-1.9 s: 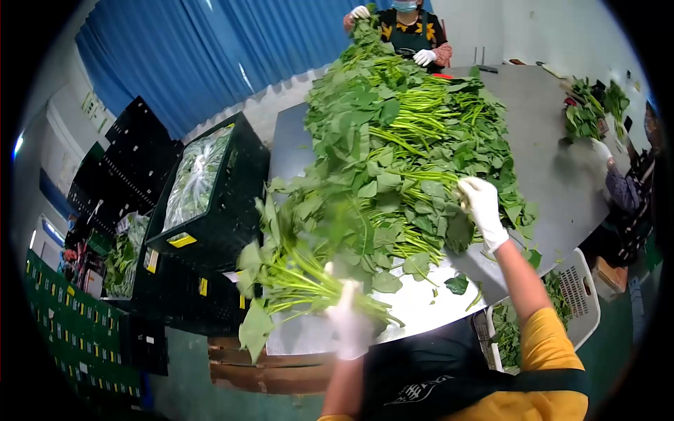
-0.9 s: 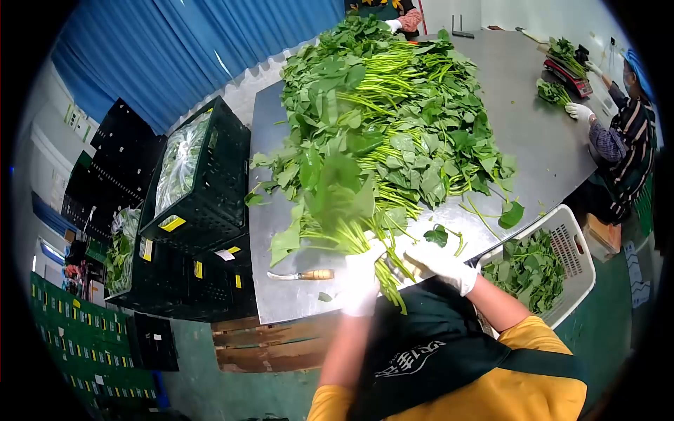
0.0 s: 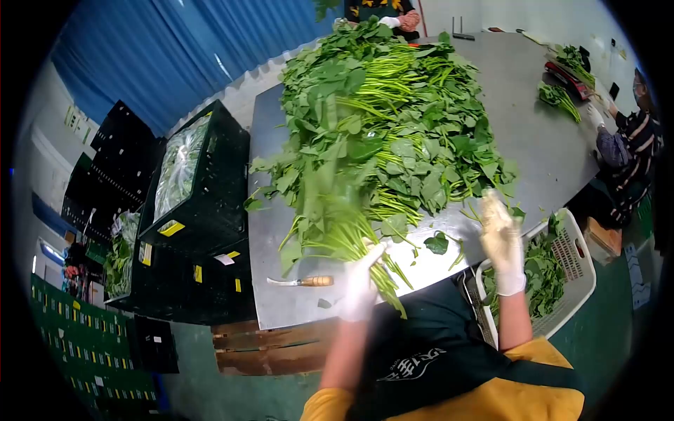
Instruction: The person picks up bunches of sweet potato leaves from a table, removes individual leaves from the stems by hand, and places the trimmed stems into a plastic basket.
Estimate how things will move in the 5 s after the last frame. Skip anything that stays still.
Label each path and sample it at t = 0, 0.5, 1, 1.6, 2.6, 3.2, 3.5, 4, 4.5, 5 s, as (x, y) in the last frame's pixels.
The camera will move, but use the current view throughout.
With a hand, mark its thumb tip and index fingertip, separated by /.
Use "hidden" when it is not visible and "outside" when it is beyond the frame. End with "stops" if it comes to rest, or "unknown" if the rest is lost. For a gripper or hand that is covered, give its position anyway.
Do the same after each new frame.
bunch of sweet potato stems: (339, 232) (364, 236) (345, 232) (354, 232) (274, 268) (261, 275) (277, 266) (290, 260) (320, 237) (318, 241)
leafy sweet potato sprig: hidden hidden hidden hidden (377, 204) (378, 194) (463, 127) (415, 164) (352, 219) hidden
left hand: (381, 247)/(372, 241) (404, 265)/(400, 251) (391, 259)/(382, 244) (391, 256)/(388, 251) (302, 266)/(303, 259) (293, 271)/(293, 266) (308, 263)/(308, 258) (325, 261)/(323, 256) (364, 246)/(359, 240) (360, 243)/(357, 240)
right hand: (509, 219)/(491, 196) (404, 238)/(405, 221) (473, 214)/(466, 203) (415, 273)/(413, 275) (418, 214)/(423, 214) (447, 188)/(451, 188) (538, 161)/(533, 162) (421, 223)/(414, 225) (400, 280)/(402, 270) (453, 245)/(444, 239)

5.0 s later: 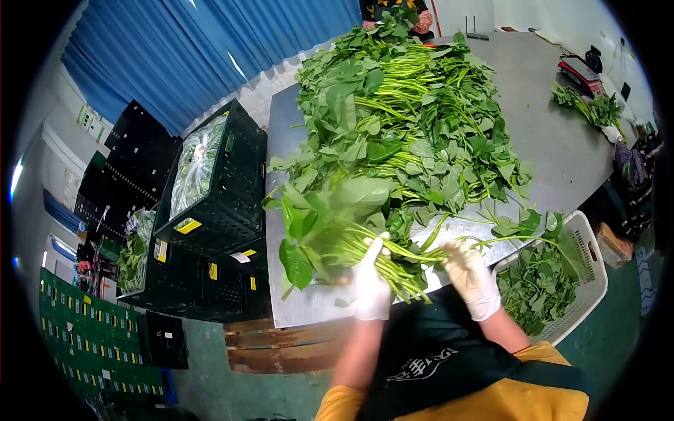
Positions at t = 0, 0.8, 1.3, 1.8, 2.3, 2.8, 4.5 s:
bunch of sweet potato stems: (337, 240) (328, 244) (301, 263) (318, 252) (357, 221) (364, 224) (350, 237)
leafy sweet potato sprig: hidden (425, 242) (419, 246) (473, 155) (389, 190) hidden hidden
left hand: (379, 243)/(376, 240) (368, 260)/(371, 249) (332, 262)/(332, 261) (362, 250)/(358, 243) (410, 236)/(399, 225) (417, 250)/(412, 241) (384, 243)/(386, 240)
right hand: (471, 246)/(462, 240) (490, 239)/(484, 233) (444, 221)/(439, 217) (449, 200)/(440, 196) (425, 241)/(424, 223) (433, 252)/(433, 251) (548, 217)/(542, 205)

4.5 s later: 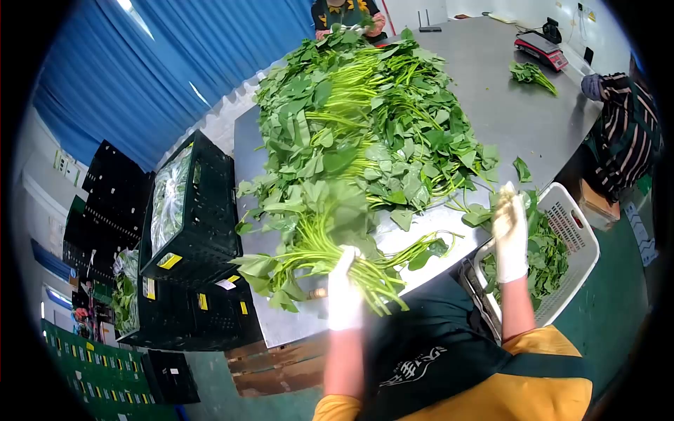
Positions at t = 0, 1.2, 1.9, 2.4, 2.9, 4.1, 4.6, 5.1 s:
bunch of sweet potato stems: (316, 250) (271, 286) (309, 249) (297, 245) (308, 242) (323, 253) (308, 248) (308, 246)
leafy sweet potato sprig: (402, 255) (381, 230) (355, 184) (332, 225) (339, 236) hidden hidden hidden
leafy sweet potato sprig: hidden hidden hidden (385, 240) (385, 240) (369, 188) (326, 225) hidden
left hand: (350, 251)/(352, 249) (308, 280)/(297, 269) (364, 253)/(360, 240) (333, 254)/(335, 242) (350, 262)/(340, 246) (375, 258)/(367, 246) (355, 252)/(353, 246) (357, 257)/(359, 251)
right hand: (516, 197)/(508, 187) (418, 210)/(415, 202) (384, 240)/(379, 236) (422, 220)/(412, 223) (386, 274)/(381, 270) (398, 246)/(402, 241) (423, 242)/(425, 244) (466, 207)/(459, 189)

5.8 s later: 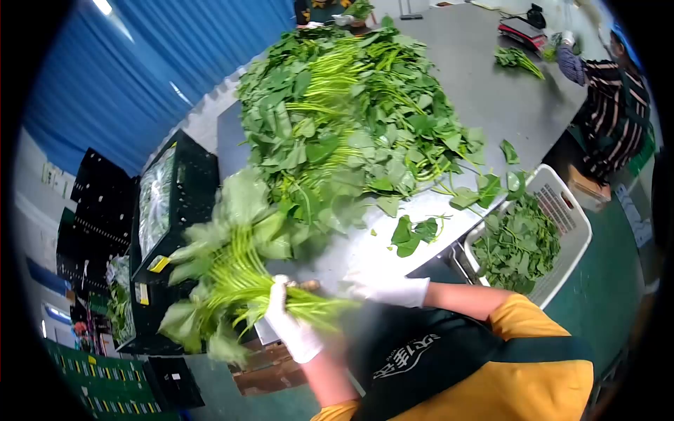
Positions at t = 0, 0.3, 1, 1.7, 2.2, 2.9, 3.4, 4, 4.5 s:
bunch of sweet potato stems: (242, 279) (241, 282) (273, 265) (261, 285) (267, 277) (277, 290) (289, 273) (290, 268) (296, 267)
large handful of leafy stems: (316, 97) (316, 97) (316, 97) (293, 88) (268, 130) (332, 155) stops
leafy sweet potato sprig: hidden hidden hidden hidden hidden (370, 132) (376, 87) (373, 126) (373, 152)
left hand: (280, 284)/(280, 274) (264, 294)/(258, 276) (305, 267)/(302, 262) (302, 286)/(298, 279) (303, 275)/(298, 270) (314, 287)/(307, 279) (331, 266)/(326, 258) (324, 267)/(331, 264) (343, 269)/(335, 258)
right hand: (355, 290)/(347, 276) (394, 227)/(390, 212) (428, 166)/(424, 154) (337, 94)/(331, 75) (344, 130)/(331, 102) (384, 168)/(402, 165) (445, 113)/(434, 118) (427, 185)/(424, 175) (401, 232)/(390, 229)

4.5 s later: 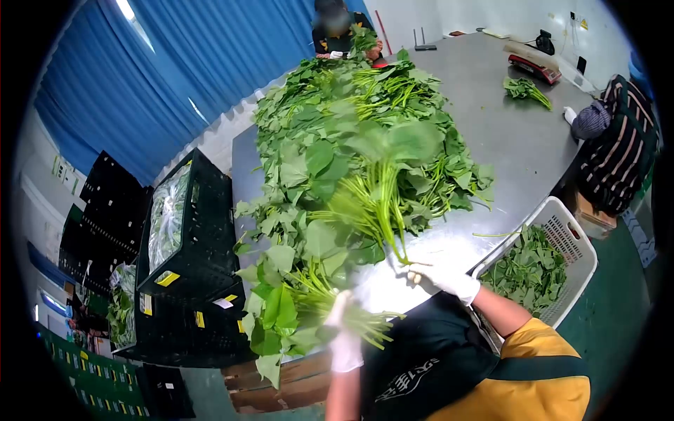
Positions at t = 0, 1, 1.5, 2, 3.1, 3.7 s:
bunch of sweet potato stems: (307, 297) (309, 286) (313, 289) (288, 300) (310, 281) (329, 282)
leafy sweet potato sprig: (388, 189) (328, 242) (322, 252) hidden hidden hidden
leafy sweet potato sprig: hidden hidden hidden hidden (337, 210) (355, 227)
left hand: (354, 301)/(346, 290) (357, 295)/(356, 286) (352, 301)/(351, 294) (336, 306)/(332, 297) (354, 286)/(350, 275) (373, 290)/(367, 277)
right hand: (411, 268)/(400, 264) (382, 302)/(375, 299) (452, 275)/(441, 251) (491, 241)/(486, 231) (395, 289)/(386, 293) (379, 276)/(372, 269)

